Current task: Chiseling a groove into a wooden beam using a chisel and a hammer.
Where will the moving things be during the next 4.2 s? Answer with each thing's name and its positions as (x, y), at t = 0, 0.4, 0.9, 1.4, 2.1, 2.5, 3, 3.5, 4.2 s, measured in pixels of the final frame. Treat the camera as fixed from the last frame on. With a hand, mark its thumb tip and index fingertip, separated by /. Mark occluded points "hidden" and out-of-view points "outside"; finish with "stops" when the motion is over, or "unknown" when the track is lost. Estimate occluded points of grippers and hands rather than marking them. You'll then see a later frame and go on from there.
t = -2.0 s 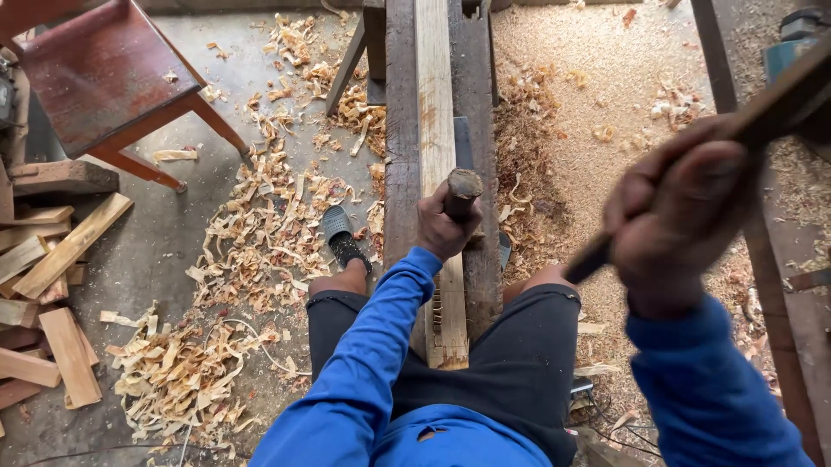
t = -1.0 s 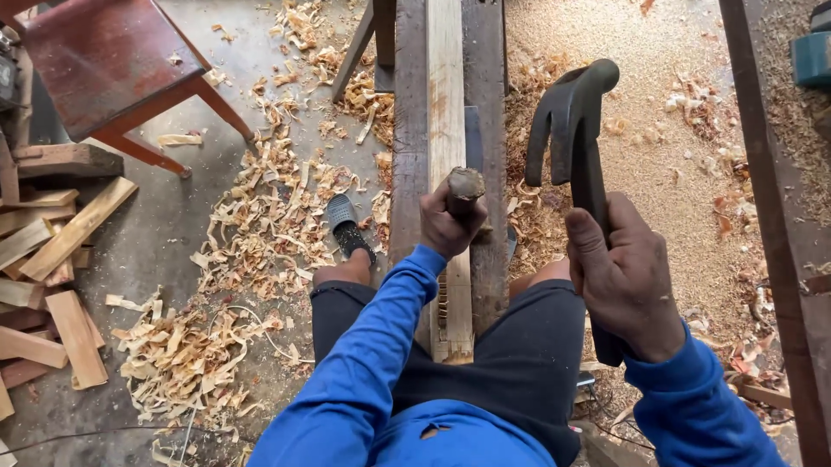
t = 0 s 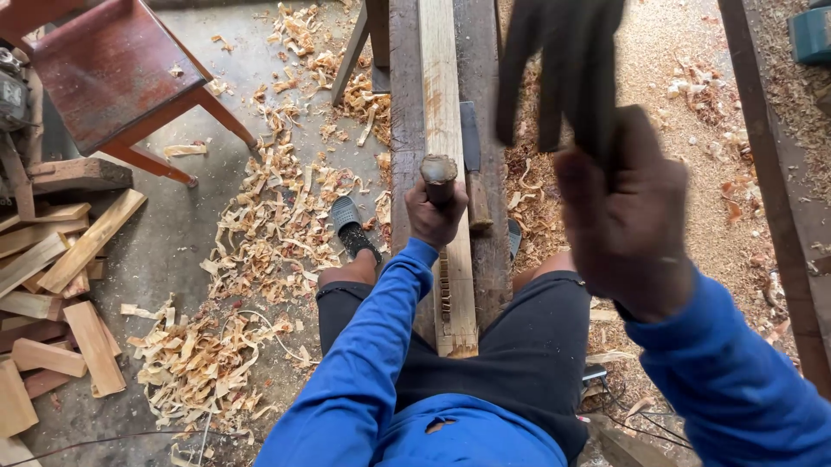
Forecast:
claw hammer: (591, 97) (566, 62) (556, 82) (545, 150) (493, 95) (522, 48) (521, 73) (500, 128) (575, 323)
narrow chisel with dark wooden handle: (439, 192) (443, 186) (451, 177) (444, 138) (453, 147) (455, 148) (455, 155) (453, 156) (428, 256)
left hand: (460, 187)/(452, 177) (464, 183)/(453, 172) (472, 175)/(460, 160) (460, 142)/(456, 147) (472, 150)/(461, 149) (469, 143)/(461, 145) (470, 151)/(461, 151) (470, 154)/(461, 154) (460, 271)/(456, 249)
right hand: (557, 157)/(570, 161) (543, 131)/(568, 118) (537, 116)/(554, 122) (538, 163)/(530, 183) (481, 85)/(493, 78) (478, 35)/(496, 46) (505, 88)/(508, 84) (502, 130)/(507, 120) (554, 317)/(562, 312)

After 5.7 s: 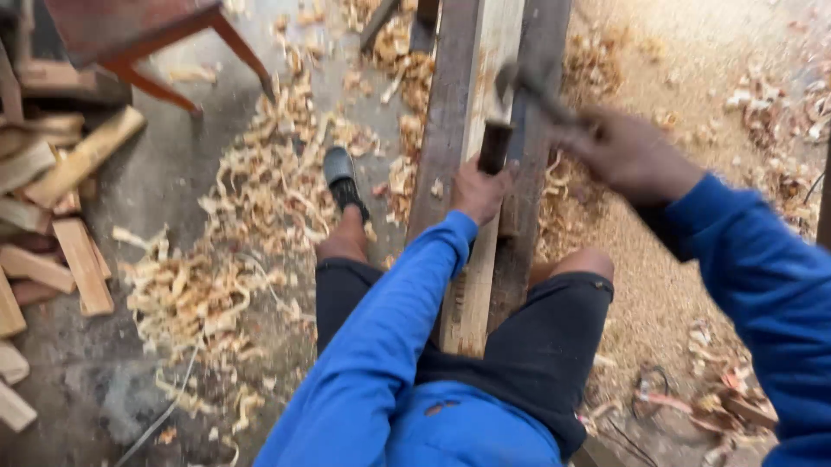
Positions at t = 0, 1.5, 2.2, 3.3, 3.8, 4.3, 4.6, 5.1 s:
claw hammer: (578, 127) (572, 179) (582, 355) (553, 152) (547, 152) (545, 160) (597, 80) (643, 185)
narrow chisel with dark wooden handle: (488, 162) (520, 309) (416, 194) (490, 171) (491, 180) (493, 187) (492, 188) (507, 254)
left hand: (516, 164)/(501, 166) (530, 304)/(538, 287) (452, 184)/(442, 180) (519, 174)/(503, 174) (517, 181)/(500, 178) (515, 191)/(498, 192) (516, 193)/(502, 191) (537, 269)/(538, 253)
right hand: (558, 139)/(569, 143) (554, 207)/(562, 191) (557, 351)/(568, 347) (534, 157)/(554, 152) (533, 157)/(551, 149) (533, 167)/(550, 165) (575, 85)/(576, 81) (614, 208)/(616, 210)

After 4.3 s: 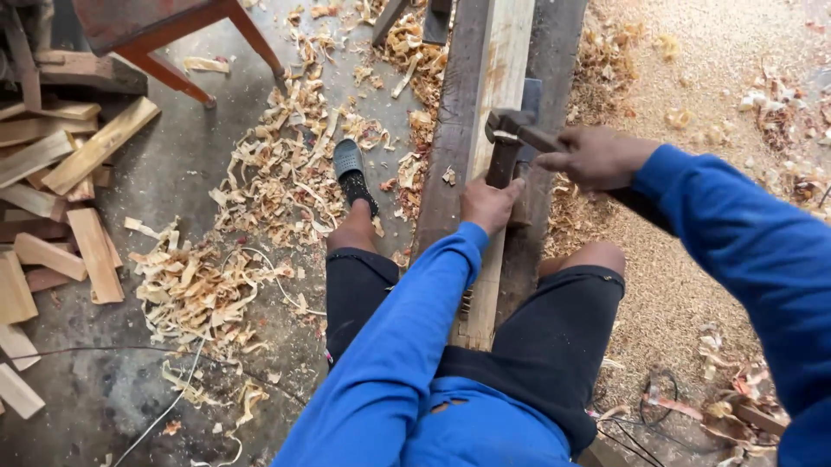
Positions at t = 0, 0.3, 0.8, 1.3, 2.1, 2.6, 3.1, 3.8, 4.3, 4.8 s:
claw hammer: (552, 147) (608, 66) (652, 167) (662, 153) (648, 230) (620, 224) (678, 137) (560, 167) (558, 159) (548, 158)
narrow chisel with dark wooden handle: (499, 174) (498, 175) (513, 238) (499, 164) (470, 175) (498, 174) (506, 175) (494, 177) stops
left hand: (521, 178)/(504, 179) (522, 180)/(508, 178) (543, 253)/(544, 237) (540, 166)/(522, 167) (513, 170)/(496, 175) (531, 168)/(514, 172) (538, 174)/(522, 176) (531, 171)/(519, 175) (520, 174)/(509, 174) (516, 179)/(508, 179)
right hand: (540, 153)/(557, 152) (585, 70)/(586, 67) (623, 190)/(624, 193) (638, 153)/(631, 159) (629, 232)/(626, 237) (604, 225)/(600, 222) (682, 74)/(659, 83) (553, 148)/(571, 144) (540, 167)/(560, 165) (532, 161)/(555, 165)

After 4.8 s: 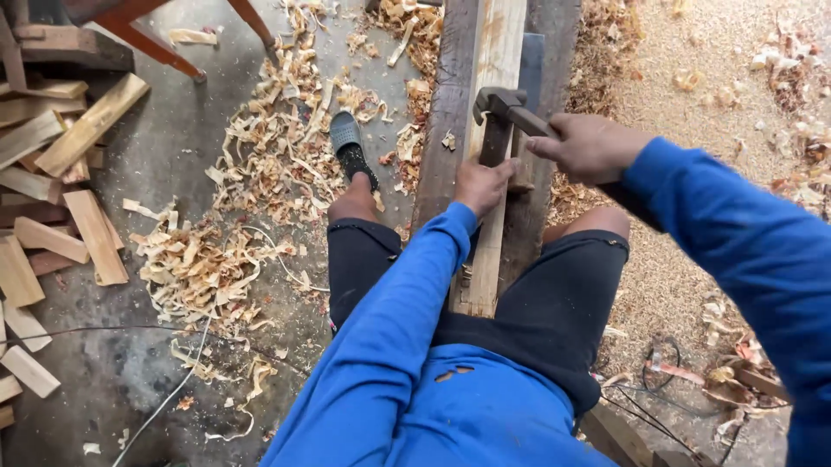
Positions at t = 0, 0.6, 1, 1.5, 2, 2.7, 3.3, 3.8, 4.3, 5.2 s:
claw hammer: (545, 134) (572, 150) (609, 284) (566, 356) (570, 357) (562, 358) (567, 348) (583, 352) (573, 352) (582, 358)
narrow chisel with dark wooden handle: (490, 158) (514, 192) (446, 261) (457, 250) (483, 255) (501, 262) (495, 266) (499, 281) (497, 276) (507, 256)
left hand: (515, 157)/(507, 159) (532, 218)/(533, 206) (475, 284)/(484, 245) (504, 241)/(487, 237) (524, 251)/(506, 238) (541, 263)/(527, 248) (537, 266)/(521, 254) (540, 282)/(527, 265) (531, 285)/(527, 271) (551, 250)/(534, 238)
right hand: (530, 137)/(553, 140) (558, 152)/(573, 172) (599, 277)/(591, 289) (561, 345)/(551, 352) (564, 353)/(553, 354) (556, 351)/(545, 353) (560, 345)/(549, 342) (579, 354)/(567, 346) (582, 373)/(602, 346) (569, 352)/(563, 364)

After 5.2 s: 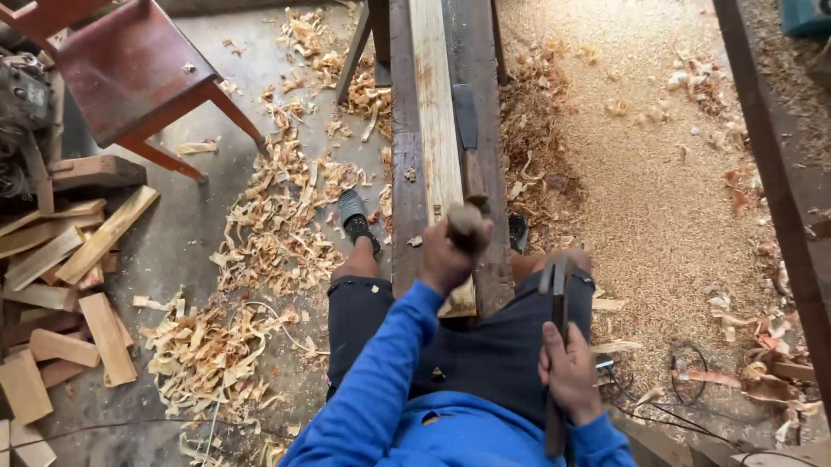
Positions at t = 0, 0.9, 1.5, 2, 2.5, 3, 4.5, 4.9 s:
claw hammer: (558, 331) (564, 334) (574, 337) (582, 340) (562, 321) (538, 406) (517, 343) (525, 368)
narrow chisel with dark wooden handle: (460, 240) (455, 233) (466, 227) (468, 249) (460, 272) (458, 280) stops
left hand: (492, 225)/(479, 221) (495, 241)/(473, 212) (497, 235)/(498, 225) (493, 263)/(500, 255) (480, 305)/(483, 288) (483, 295)/(478, 284) (478, 299)/(477, 289) (480, 285)/(478, 277)
right hand: (544, 327)/(545, 343) (565, 324)/(553, 340) unknown

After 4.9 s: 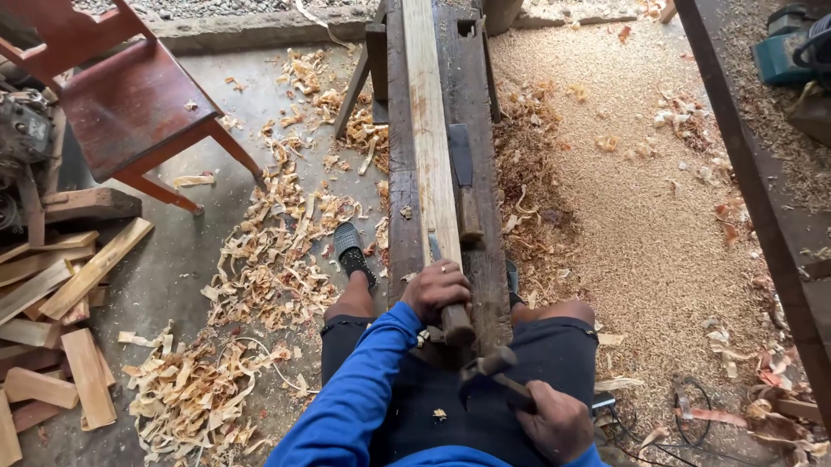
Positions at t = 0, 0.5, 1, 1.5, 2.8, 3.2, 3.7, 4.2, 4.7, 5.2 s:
claw hammer: (515, 389) (528, 388) (526, 378) (525, 371) (491, 130) (472, 168) (552, 329) (552, 339) (553, 348) (553, 340)
narrow chisel with dark wooden handle: (449, 298) (429, 166) (430, 173) (436, 193) (418, 169) (426, 175) (429, 180) (397, 154) (474, 298) hidden
left hand: (468, 303)/(466, 294) (455, 157)/(447, 160) (453, 168)/(444, 169) (463, 188)/(456, 186) (444, 169)/(435, 176) (447, 173)/(439, 180) (450, 179)/(445, 174) (419, 141)/(414, 155) (488, 256)/(463, 227) (484, 249)/(470, 209)
right hand: (514, 411)/(526, 389) (524, 402)/(541, 387) (521, 394)/(540, 387) (520, 386)/(539, 380) (480, 151)/(496, 154) (467, 191)/(486, 185) (545, 322)/(537, 343) unknown

